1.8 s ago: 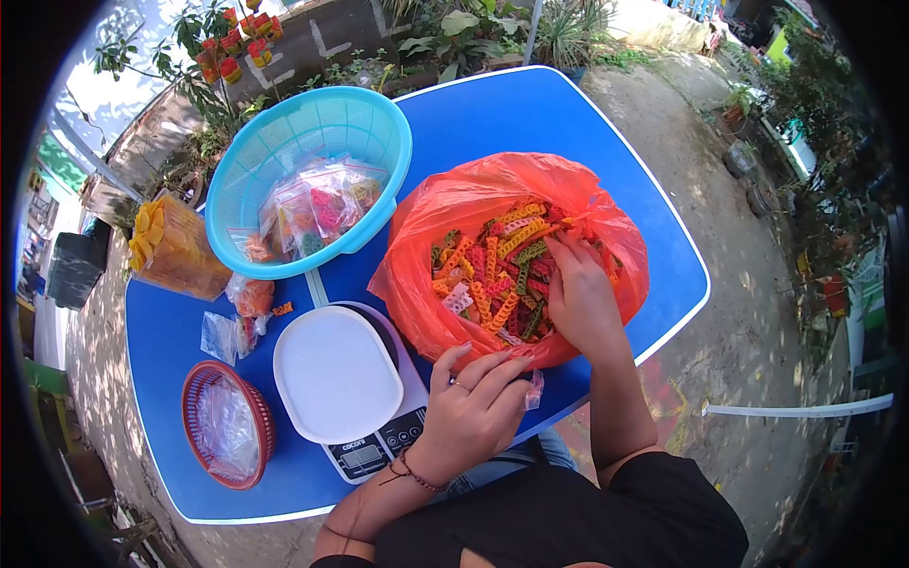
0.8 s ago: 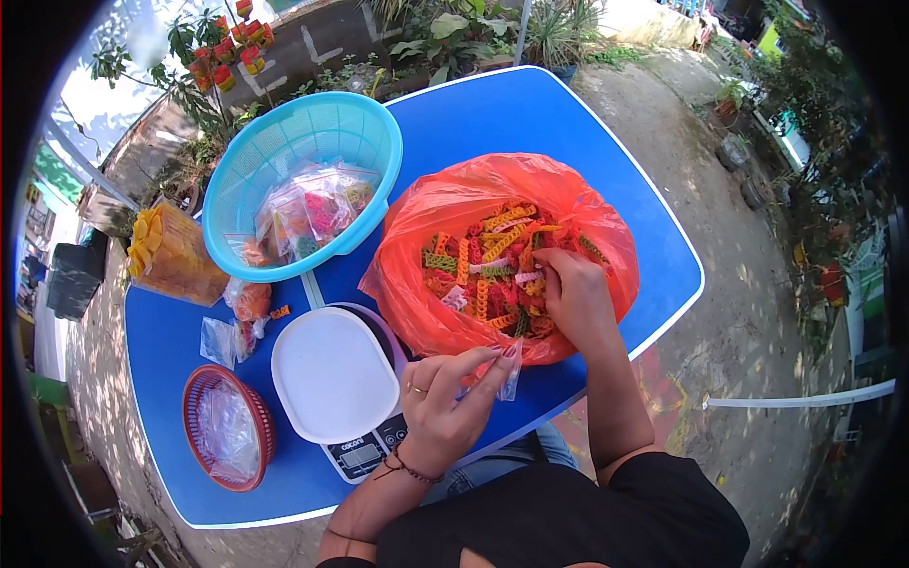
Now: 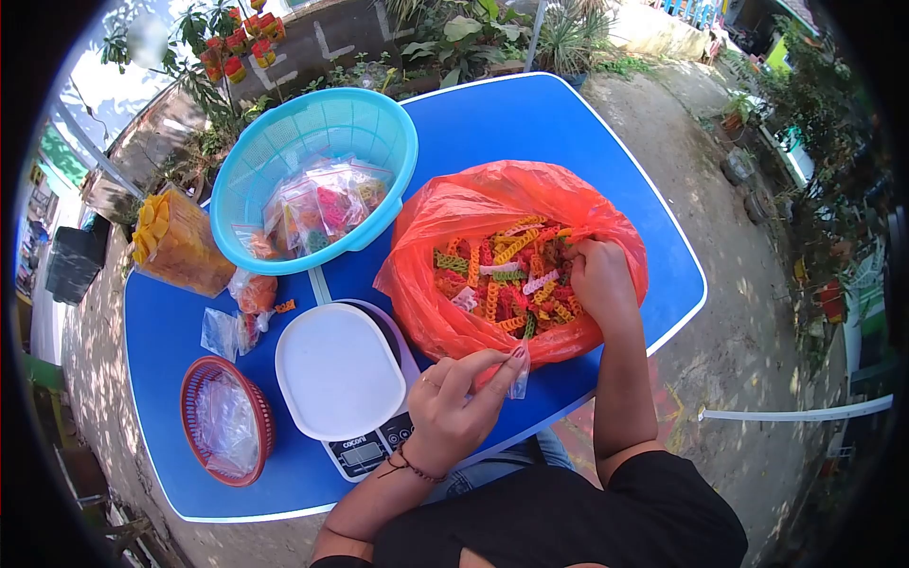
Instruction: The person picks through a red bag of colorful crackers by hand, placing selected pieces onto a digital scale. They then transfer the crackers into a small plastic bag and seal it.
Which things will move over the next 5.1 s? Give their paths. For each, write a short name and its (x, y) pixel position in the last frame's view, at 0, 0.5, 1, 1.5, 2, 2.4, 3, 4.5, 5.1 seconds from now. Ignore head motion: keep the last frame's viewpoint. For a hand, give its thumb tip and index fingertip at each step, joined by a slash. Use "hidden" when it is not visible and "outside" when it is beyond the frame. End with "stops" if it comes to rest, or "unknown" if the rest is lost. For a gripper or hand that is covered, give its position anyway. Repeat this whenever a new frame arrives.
small clear zip bag with orange-red crackers: (518, 373) (520, 376) (412, 349) (300, 383) (304, 355) (295, 366) (308, 380) (325, 394) (331, 392)
left hand: (500, 379)/(519, 353) (501, 377)/(525, 357) (382, 333)/(406, 317) (287, 389)/(286, 351) (309, 376)/(289, 324) (293, 381)/(296, 326) (280, 374)/(295, 358) (326, 405)/(321, 354) (310, 389)/(299, 389)
right hand: (577, 257)/(569, 253) (554, 258)/(553, 247) (527, 271)/(518, 268) (350, 364)/(333, 357) (347, 373)/(342, 359) (337, 404)/(320, 402) (352, 388)/(335, 373) (346, 385)/(343, 367) (356, 377)/(351, 376)

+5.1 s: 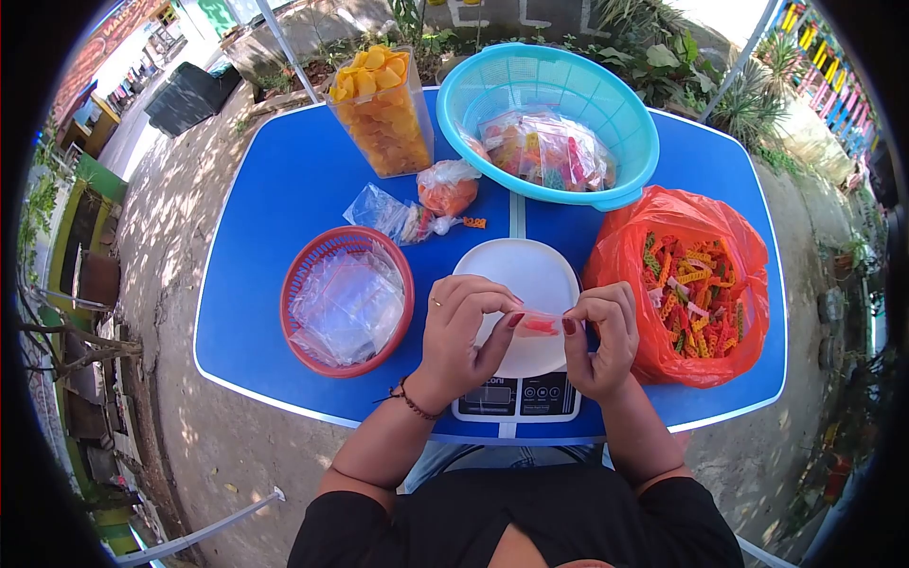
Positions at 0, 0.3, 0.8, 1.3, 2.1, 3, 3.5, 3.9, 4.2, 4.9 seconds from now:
small clear zip bag with orange-red crackers: (537, 322) (536, 335) (535, 334) (548, 307) (543, 257) hidden hidden hidden hidden hidden
small empty clear zip bag: hidden hidden hidden hidden hidden hidden (333, 291) (335, 305) (398, 310) (664, 322)
left hand: (513, 311)/(506, 306) (522, 330)/(519, 327) (529, 332)/(523, 327) (525, 323)/(515, 308) (518, 318)/(525, 289) (486, 269)/(484, 217) (329, 320)/(319, 294) (325, 301)/(306, 279) (386, 283)/(388, 261) (671, 290)/(669, 280)
right hand: (565, 319)/(570, 315) (550, 332)/(556, 326) (548, 322)/(552, 318) (556, 318)/(584, 266) (562, 301)/(563, 290) (505, 256)/(488, 232) (361, 289)/(351, 273) (350, 283)/(346, 270) (416, 297)/(407, 291) (705, 281)/(710, 270)

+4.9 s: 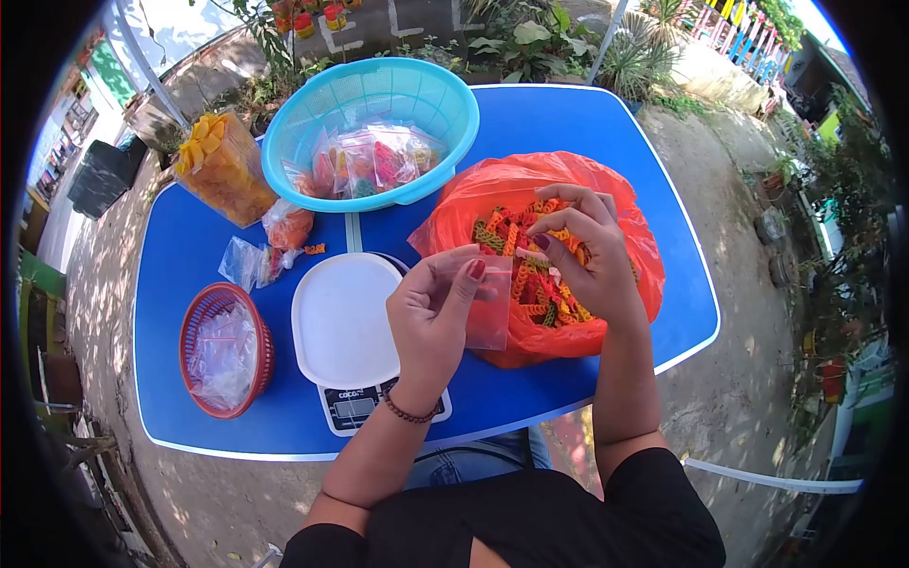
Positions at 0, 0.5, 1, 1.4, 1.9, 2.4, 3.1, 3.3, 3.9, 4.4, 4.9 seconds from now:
small empty clear zip bag: (483, 301) (528, 328) (505, 322) (508, 327) (508, 328) (508, 329) (513, 335) (518, 336) hidden hidden hidden
left hand: (477, 265)/(480, 254) (526, 326)/(525, 318) (502, 327)/(503, 312) (490, 341)/(501, 326) (491, 337)/(500, 326) (492, 336)/(498, 328) (496, 341)/(501, 331) (501, 342)/(505, 335) (515, 353)/(515, 344) stops
right hand: (541, 241)/(540, 228) (567, 254)/(549, 239) (506, 291)/(491, 271) (570, 244)/(567, 227) (520, 287)/(508, 273) (571, 244)/(557, 234) (571, 257)/(560, 249) (550, 262)/(537, 253) (568, 256)/(559, 248) (540, 254)/(525, 217) (522, 264)/(504, 239)

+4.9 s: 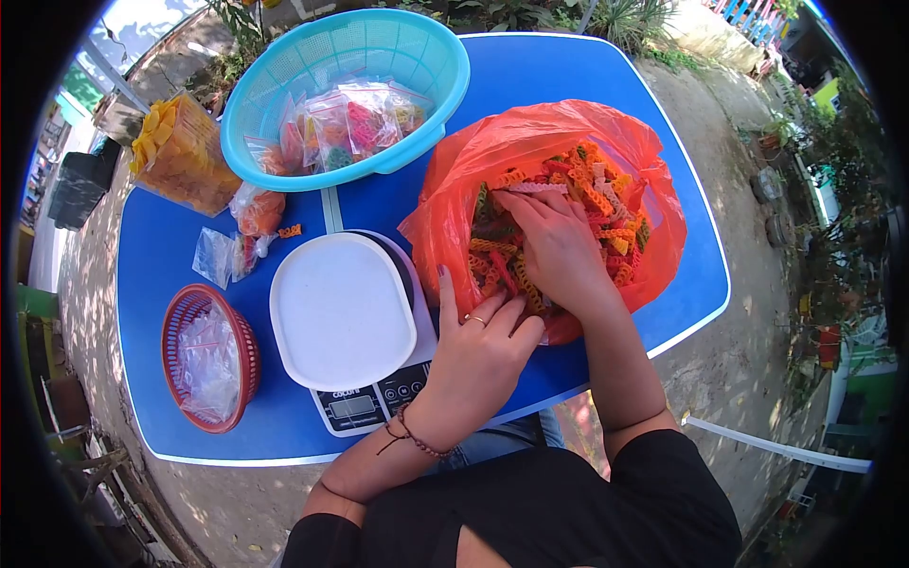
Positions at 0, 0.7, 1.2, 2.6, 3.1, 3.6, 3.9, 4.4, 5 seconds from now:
left hand: (521, 337)/(527, 327) (527, 336)/(521, 329) (516, 334)/(519, 331) (519, 330)/(517, 328) (509, 333)/(510, 331) (508, 343)/(508, 338) (510, 341)/(510, 337) (511, 338)/(510, 334) (496, 324)/(493, 320)
right hand: (528, 233)/(506, 205) (536, 254)/(527, 241) (534, 245)/(539, 225) (578, 237)/(576, 227) (560, 255)/(556, 240) (533, 275)/(517, 255) (555, 248)/(544, 228) (561, 267)/(550, 254) (548, 283)/(539, 271)

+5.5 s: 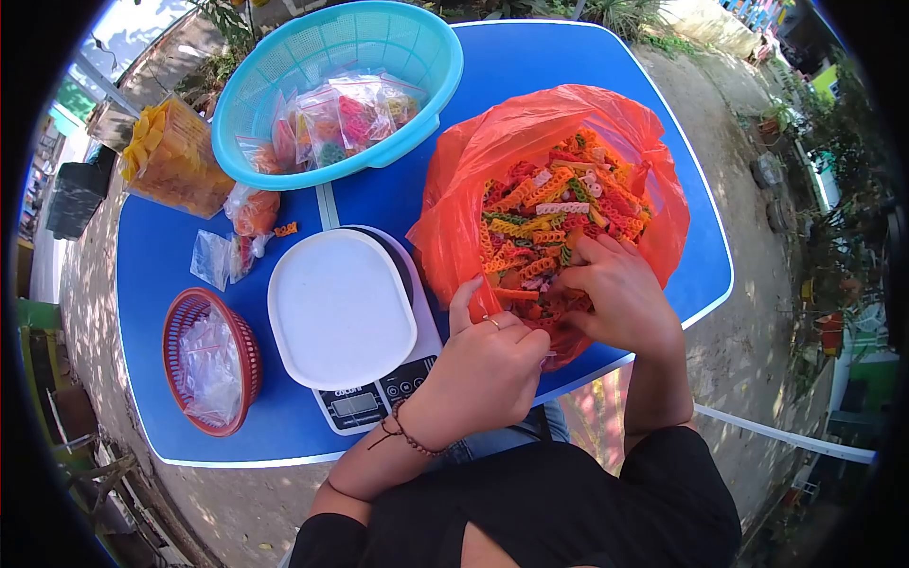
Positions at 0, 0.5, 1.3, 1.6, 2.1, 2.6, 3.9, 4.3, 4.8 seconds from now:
small empty clear zip bag: hidden hidden (285, 338) (323, 335) hidden hidden (527, 368) (500, 339) (479, 322)
red plastic bag of colorful crackers: (550, 220) (551, 224) (513, 253) (513, 253) (553, 227) (562, 214) stops
yellow flower-shaped cracker: hidden hidden (348, 317) (337, 320) (319, 326) stops
left hand: (530, 361)/(527, 363) (530, 355)/(527, 357) (281, 328)/(284, 318) (326, 333)/(330, 322) (492, 323)/(496, 321) (448, 322)/(452, 319) (510, 351)/(525, 350) (456, 305)/(473, 301) (418, 290)/(441, 290)
right hand: (573, 312)/(565, 297) (598, 252)/(593, 243) (346, 339)/(322, 328) (442, 271)/(427, 259) (502, 251)/(483, 231) (458, 279)/(443, 234) (566, 190)/(586, 157) (556, 217)/(549, 202) (530, 267)/(512, 240)

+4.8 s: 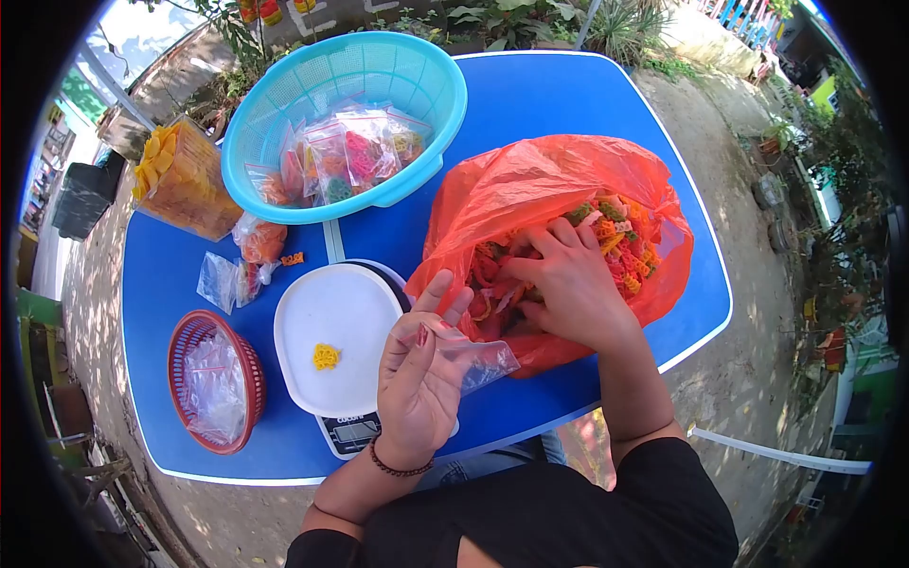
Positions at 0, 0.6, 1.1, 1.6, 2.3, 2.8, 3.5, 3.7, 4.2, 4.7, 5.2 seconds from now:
small empty clear zip bag: (477, 361) (485, 370) (503, 326) (452, 215) (439, 280) (440, 262) (337, 348) (298, 366) (343, 361) (433, 246) (455, 244)
yellow flower-shaped cracker: hidden hidden hidden hidden hidden hidden (378, 344) (328, 361) (329, 353) (330, 344) (332, 335)
left hand: (420, 329)/(441, 330) (437, 335)/(454, 340) (479, 283)/(505, 270) (425, 163)/(438, 151) (402, 237)/(413, 222) (406, 225)/(417, 213) (314, 337)/(340, 324) (282, 363)/(304, 349) (330, 366)/(351, 350) (419, 205)/(447, 204) (453, 218)/(475, 220)
right hand: (529, 303)/(512, 278) (564, 239)/(561, 215) (533, 169)/(531, 150) (478, 230)/(483, 206) (558, 321)/(563, 297) (491, 221)/(468, 200) (404, 337)/(387, 328) (345, 357)/(330, 345) (400, 325)/(389, 306) (517, 205)/(500, 199) (509, 227)/(505, 220)

